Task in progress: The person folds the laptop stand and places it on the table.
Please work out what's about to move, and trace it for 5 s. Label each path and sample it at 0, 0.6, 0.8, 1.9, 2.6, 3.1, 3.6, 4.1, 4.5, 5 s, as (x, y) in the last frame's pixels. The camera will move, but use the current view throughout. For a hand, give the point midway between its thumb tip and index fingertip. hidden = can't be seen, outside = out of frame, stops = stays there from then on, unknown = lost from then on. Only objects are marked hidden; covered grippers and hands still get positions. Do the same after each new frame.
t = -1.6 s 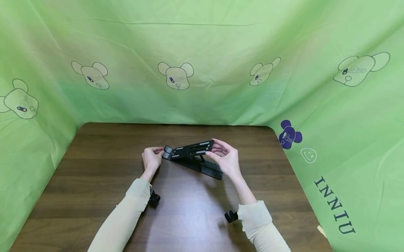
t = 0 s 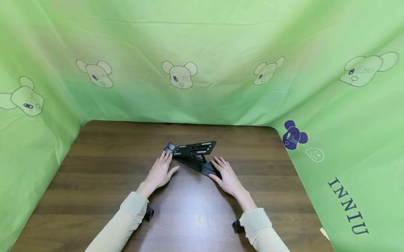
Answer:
left hand: (186, 160) (188, 159) (190, 158) (194, 155) (195, 154) (196, 154) (196, 154) (195, 160) (203, 171) (203, 172)
right hand: (221, 167) (220, 170) (221, 169) (218, 172) (215, 174) (212, 178) stops

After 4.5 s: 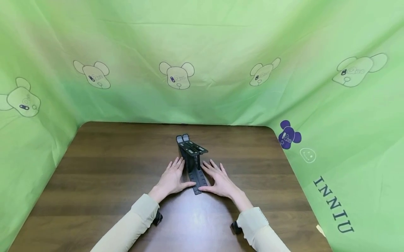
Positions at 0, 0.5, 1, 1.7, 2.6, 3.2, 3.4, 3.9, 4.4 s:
left hand: (200, 171) (200, 172) (199, 172) (197, 171) (197, 170) (194, 160) (196, 154) (201, 148) (202, 148)

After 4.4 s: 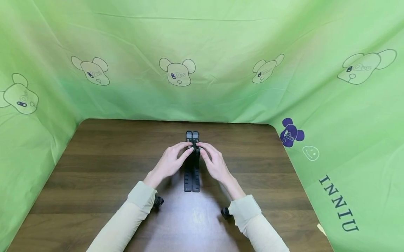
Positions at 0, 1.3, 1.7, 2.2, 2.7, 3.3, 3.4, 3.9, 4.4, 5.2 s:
black folding laptop stand: (193, 157) (192, 155) (192, 154) (193, 151) stops
left hand: (203, 146) (204, 132) (204, 126) (204, 120) (201, 120) (203, 118) (201, 119) (197, 122) (199, 130) (199, 130)
right hand: (209, 147) (212, 134) (212, 127) (212, 123) (211, 119) (212, 116) (212, 117) (215, 123) (213, 128) (211, 130)

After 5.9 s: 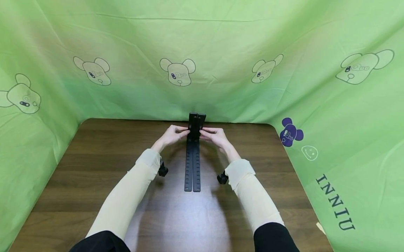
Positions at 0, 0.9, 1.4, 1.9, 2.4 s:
black folding laptop stand: (194, 148) (193, 155) (193, 158) stops
left hand: (200, 130) (199, 140) (199, 145) (199, 150) (199, 152)
right hand: (212, 130) (210, 140) (210, 145) (211, 149) (210, 152)

